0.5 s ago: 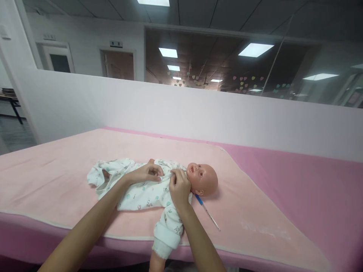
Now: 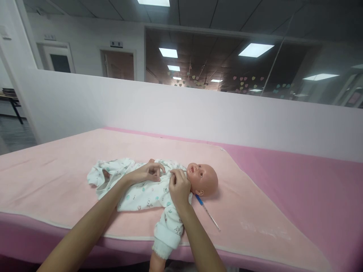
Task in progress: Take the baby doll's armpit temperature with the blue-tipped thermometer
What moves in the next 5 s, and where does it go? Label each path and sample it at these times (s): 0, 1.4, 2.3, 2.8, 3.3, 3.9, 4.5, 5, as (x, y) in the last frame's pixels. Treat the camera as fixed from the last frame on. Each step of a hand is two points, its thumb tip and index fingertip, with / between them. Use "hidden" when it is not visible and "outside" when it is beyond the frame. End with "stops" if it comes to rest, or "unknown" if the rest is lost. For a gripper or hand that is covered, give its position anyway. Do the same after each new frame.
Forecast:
blue-tipped thermometer: (208, 213) (208, 213) (208, 213) (208, 213) (208, 213) (208, 213) (207, 210) (240, 179)
left hand: (161, 180)/(165, 173) (159, 171)/(165, 167) (146, 185)/(148, 180) (146, 184)/(148, 177) (145, 182)/(146, 177) (147, 184)/(148, 183) (166, 160)/(168, 157) (165, 162)/(167, 161)
right hand: (176, 175)/(170, 172) (169, 179)/(163, 175) (149, 182)/(149, 180) (150, 182)/(151, 180) (151, 180)/(151, 181) (152, 179)/(151, 179) (219, 216)/(217, 217) (233, 176)/(237, 198)

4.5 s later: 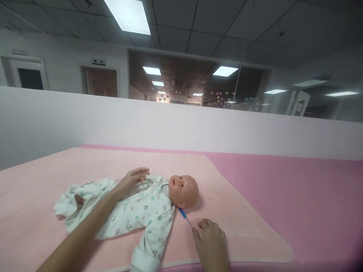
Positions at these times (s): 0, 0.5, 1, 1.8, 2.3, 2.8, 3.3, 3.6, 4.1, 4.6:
blue-tipped thermometer: (188, 221) (208, 185) (182, 181) (196, 221) (192, 220) (189, 219) stops
left hand: (145, 175)/(148, 172) (145, 177)/(148, 175) (145, 177)/(148, 176) (149, 182)/(153, 184) (158, 175)/(159, 180) (157, 192)/(159, 190) (152, 191)/(158, 189) (156, 187)/(159, 188) stops
right hand: (199, 225)/(198, 226) (202, 183)/(207, 203) (184, 169)/(195, 187) (202, 210)/(208, 232) (195, 221)/(202, 221) (203, 221)/(202, 222) (153, 187)/(149, 186) (157, 193)/(150, 185) (156, 188)/(151, 181) (156, 187)/(152, 181)

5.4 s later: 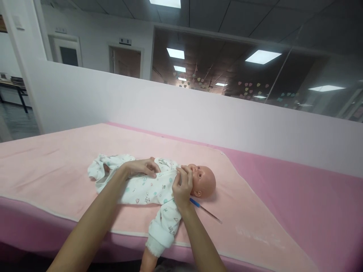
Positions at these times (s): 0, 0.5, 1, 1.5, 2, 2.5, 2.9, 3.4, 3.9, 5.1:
left hand: (157, 177)/(160, 176) (161, 177)/(161, 176) (160, 177)/(162, 175) (161, 178)/(163, 176) (161, 178)/(162, 176) (161, 177)/(162, 176) (158, 180)/(163, 177) (145, 185)/(155, 178) (145, 182)/(143, 178) (143, 185)/(150, 181)
right hand: (181, 173)/(175, 168) (164, 177)/(165, 174) (163, 177)/(167, 174) (166, 176)/(167, 179) stops

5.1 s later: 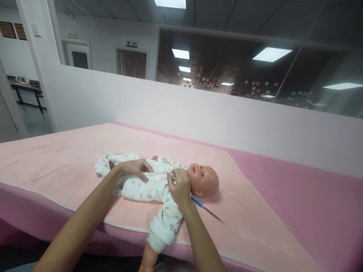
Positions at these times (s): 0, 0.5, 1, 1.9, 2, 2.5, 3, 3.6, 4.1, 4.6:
blue-tipped thermometer: (208, 210) (208, 210) (208, 210) (208, 210) (208, 210) (208, 210) (208, 210) (208, 210) (209, 214) (219, 197)
left hand: (146, 182)/(153, 179) (149, 180)/(150, 179) (149, 178)/(154, 177) (151, 178)/(149, 175) (151, 177)/(149, 175) (151, 175)/(150, 175) (148, 175)/(152, 175) (152, 169)/(157, 170) (178, 175)/(182, 174) (175, 157)/(173, 162)
right hand: (170, 173)/(170, 176) (170, 173)/(170, 176) (171, 173)/(171, 176) (173, 174)/(171, 174) (175, 175)/(171, 174) (181, 175)/(174, 167) (182, 175)/(175, 165) (184, 178)/(177, 171) (225, 224)/(220, 224) (243, 218)/(243, 214)

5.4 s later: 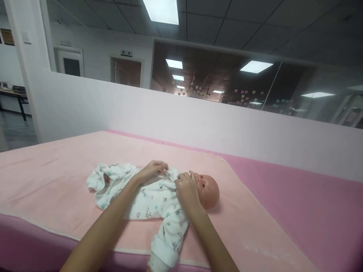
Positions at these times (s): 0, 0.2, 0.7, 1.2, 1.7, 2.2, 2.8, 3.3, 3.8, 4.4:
left hand: (168, 165)/(168, 170) (168, 169)/(168, 165) (169, 171)/(167, 173) (168, 172)/(161, 175) stops
right hand: (180, 183)/(177, 188) (182, 191)/(178, 195) (209, 174)/(205, 173) (218, 179)/(208, 180) (216, 178)/(201, 179) (215, 178)/(202, 179) (215, 177)/(201, 178) (217, 177)/(203, 178) (215, 178)/(206, 180) (213, 180)/(209, 178)

